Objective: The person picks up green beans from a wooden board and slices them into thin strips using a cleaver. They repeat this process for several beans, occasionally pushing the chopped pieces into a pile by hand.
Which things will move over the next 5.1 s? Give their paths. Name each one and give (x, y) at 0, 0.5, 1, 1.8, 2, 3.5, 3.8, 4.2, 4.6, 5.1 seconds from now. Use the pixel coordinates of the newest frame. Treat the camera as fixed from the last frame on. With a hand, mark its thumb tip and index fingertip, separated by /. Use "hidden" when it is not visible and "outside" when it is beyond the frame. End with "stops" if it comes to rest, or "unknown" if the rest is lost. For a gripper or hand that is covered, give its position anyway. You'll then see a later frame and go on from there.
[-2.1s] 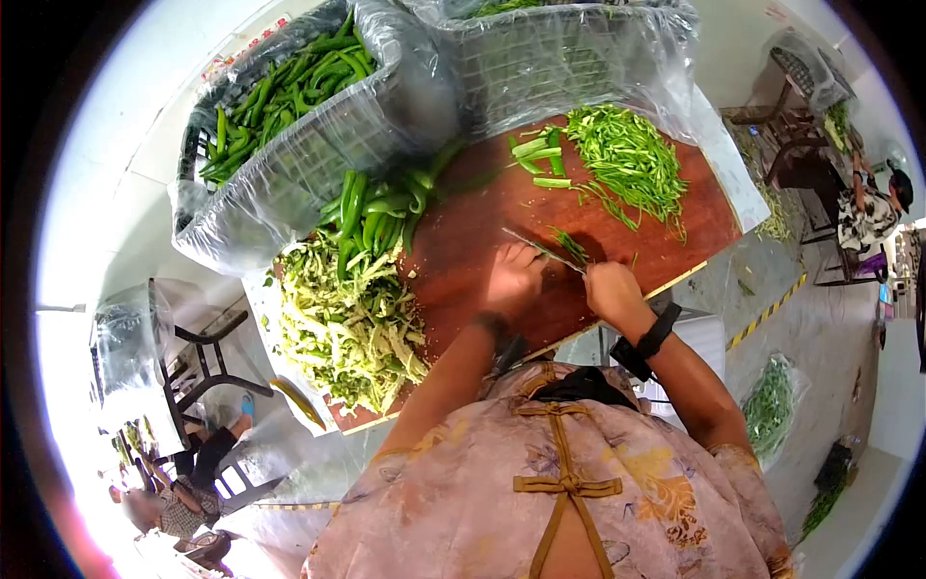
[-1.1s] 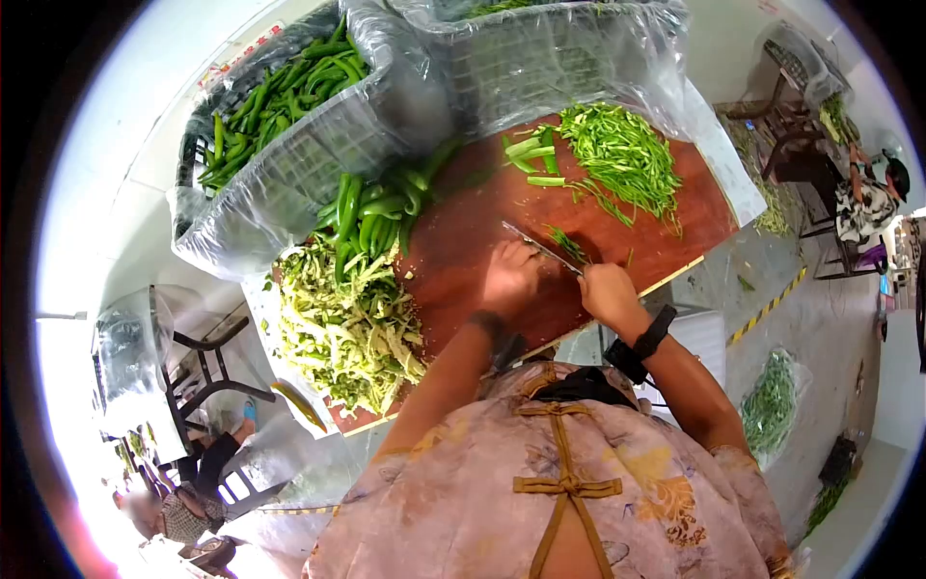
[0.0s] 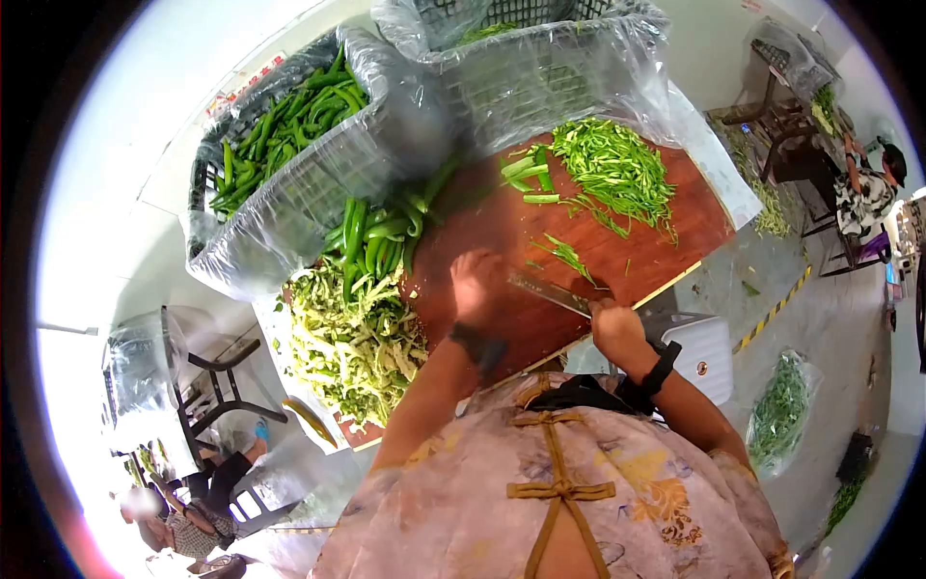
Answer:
steel cleaver: (554, 295) (574, 245) (623, 174) (617, 253) (620, 243) (584, 253) (583, 253) (578, 248) (562, 234) (576, 249)
thin green pepper strips: (569, 258) (579, 233) hidden hidden hidden hidden hidden hidden hidden hidden
left hand: (494, 266)/(501, 257) (497, 269)/(498, 257) (502, 262)/(503, 251) (552, 197)/(553, 184) (577, 202)/(595, 188) (575, 269)/(586, 257) stops
right hand: (597, 316)/(595, 311) (615, 273)/(613, 266) (647, 208)/(647, 209) (645, 281)/(647, 285) (643, 270)/(647, 275) (621, 276)/(622, 278) (619, 274)/(621, 278) (612, 272)/(618, 275) (597, 256)/(602, 259) (614, 271)/(612, 268)

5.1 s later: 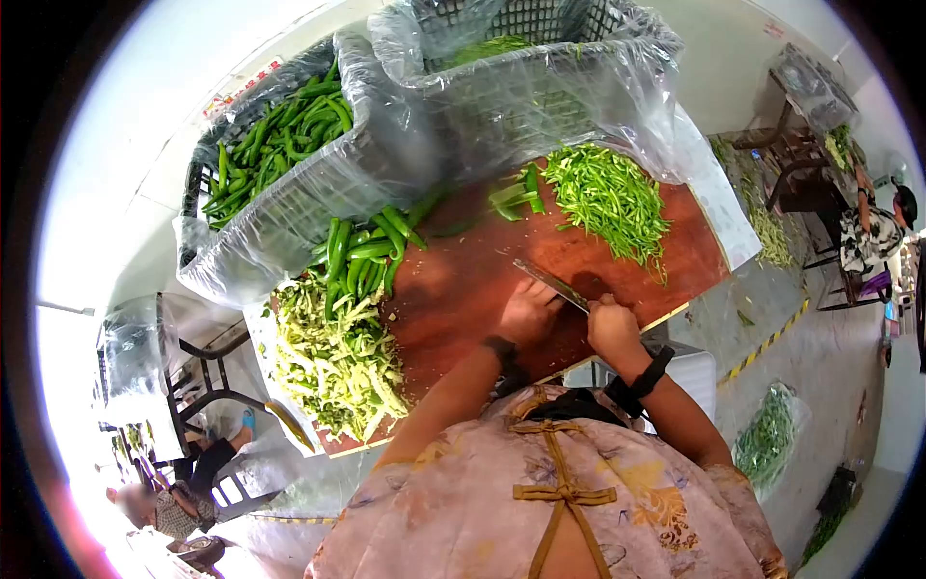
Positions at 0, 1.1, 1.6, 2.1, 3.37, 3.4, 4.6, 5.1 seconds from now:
steel cleaver: (557, 285) (556, 287) (540, 265) (556, 290) (542, 276) (540, 274) (539, 265) (552, 288)
right hand: (594, 311)/(593, 307) (593, 313)/(593, 313) (578, 291)/(579, 293) (594, 315)/(594, 315) (577, 300)/(582, 304) (574, 297)/(579, 302) (570, 295)/(577, 298) (587, 313)/(591, 315)

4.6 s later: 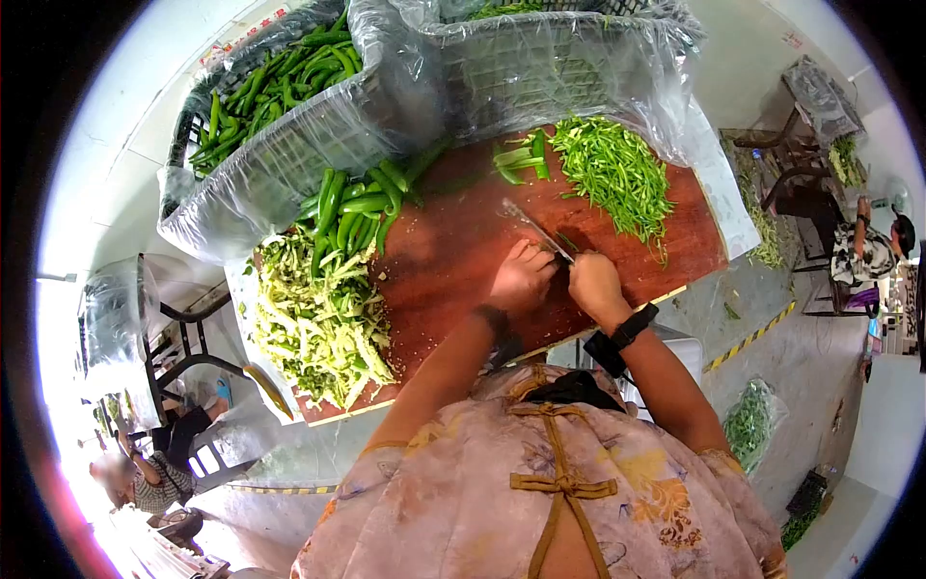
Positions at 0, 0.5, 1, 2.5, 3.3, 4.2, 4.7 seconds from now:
steel cleaver: (541, 232) (554, 256) (538, 228) (556, 249) (537, 242) (553, 258) (541, 233)
right hand: (571, 265)/(578, 269) (587, 285)/(592, 287) (569, 257)/(575, 262) (589, 278)/(596, 281) (571, 268)/(579, 269) (589, 283)/(594, 284) (575, 265)/(581, 268)

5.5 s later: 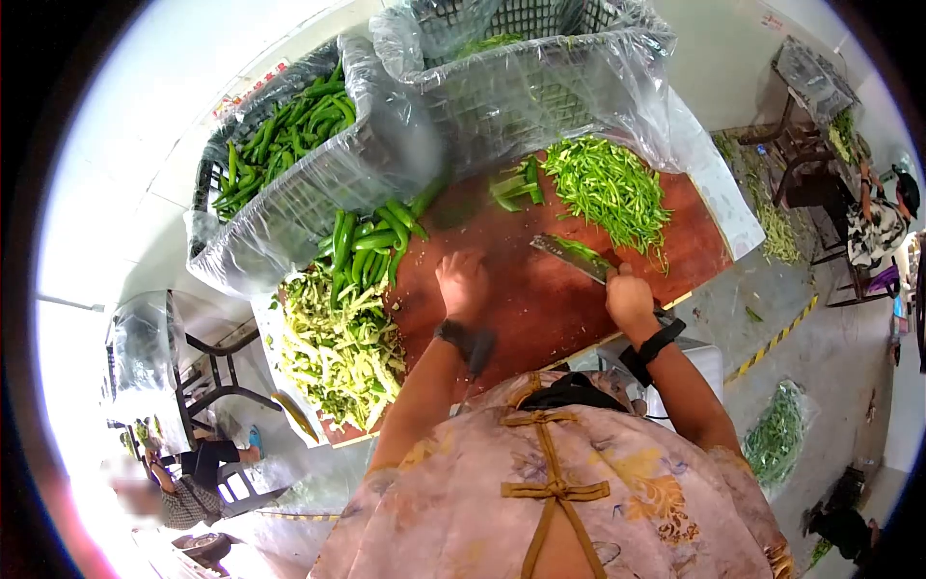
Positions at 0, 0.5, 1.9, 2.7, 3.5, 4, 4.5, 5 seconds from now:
steel cleaver: (574, 258) (610, 254) (597, 266) (596, 268) (596, 268) (587, 270) (572, 281) (568, 280)
left hand: (477, 261)/(480, 250) (503, 212)/(503, 200) (545, 291)/(547, 283) (533, 280)/(542, 265) (553, 277)/(547, 273) (564, 296)/(570, 277) (559, 296)/(566, 277) (554, 296)/(565, 278)
right hand: (614, 284)/(613, 278) (628, 271)/(634, 278) (622, 293)/(629, 299) (618, 298)/(625, 303) (618, 298)/(625, 301) (613, 301)/(618, 302) (610, 304)/(612, 306) (610, 307)/(610, 308)

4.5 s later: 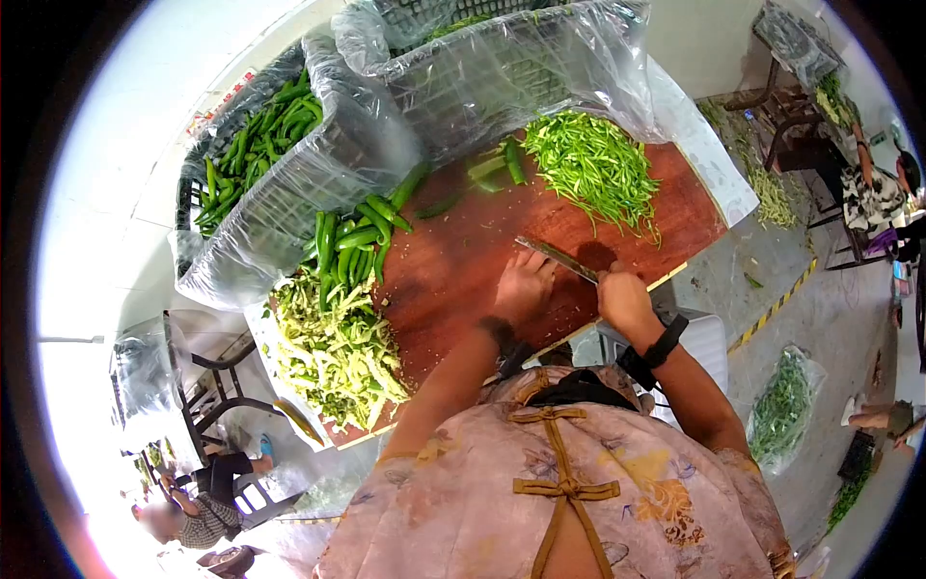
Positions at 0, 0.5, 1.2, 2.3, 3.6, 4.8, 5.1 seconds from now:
steel cleaver: (561, 261) (557, 260) (551, 256) (548, 260) (539, 252) (531, 227) (540, 257)
right hand: (603, 281)/(605, 283) (602, 284)/(602, 285) (593, 275)/(592, 275) (589, 280)/(591, 282) (581, 276)/(583, 279) (564, 255)/(571, 259) (580, 278)/(585, 281)

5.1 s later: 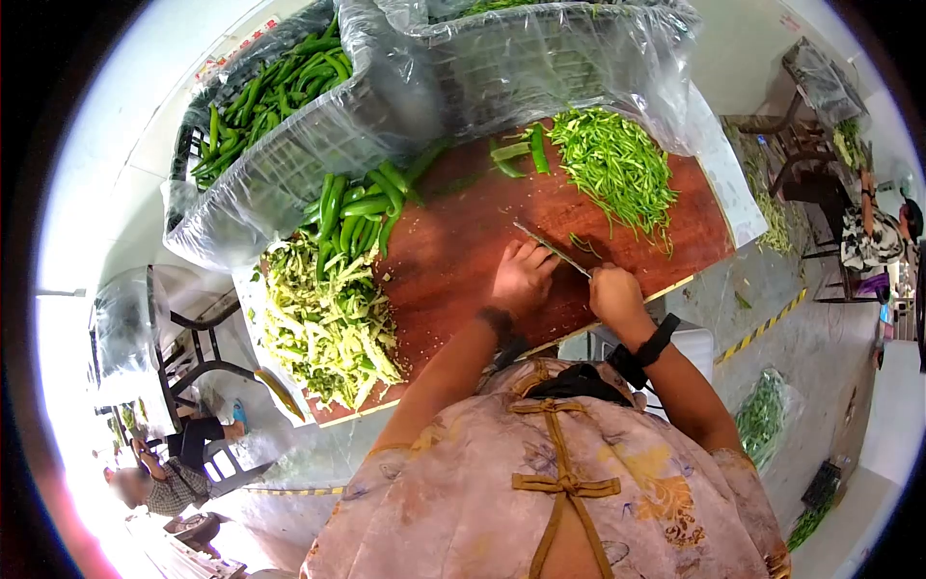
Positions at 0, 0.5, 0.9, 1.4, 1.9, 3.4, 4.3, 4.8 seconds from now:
steel cleaver: (556, 250) (538, 226) (558, 252) (534, 227) (553, 251) (538, 219) (540, 224) (542, 247)
right hand: (593, 277)/(597, 281) (576, 257)/(582, 260) (594, 281)/(599, 284) (573, 254)/(577, 258) (590, 277)/(594, 281) (569, 251)/(577, 255) (573, 254)/(580, 258) (581, 272)/(585, 278)

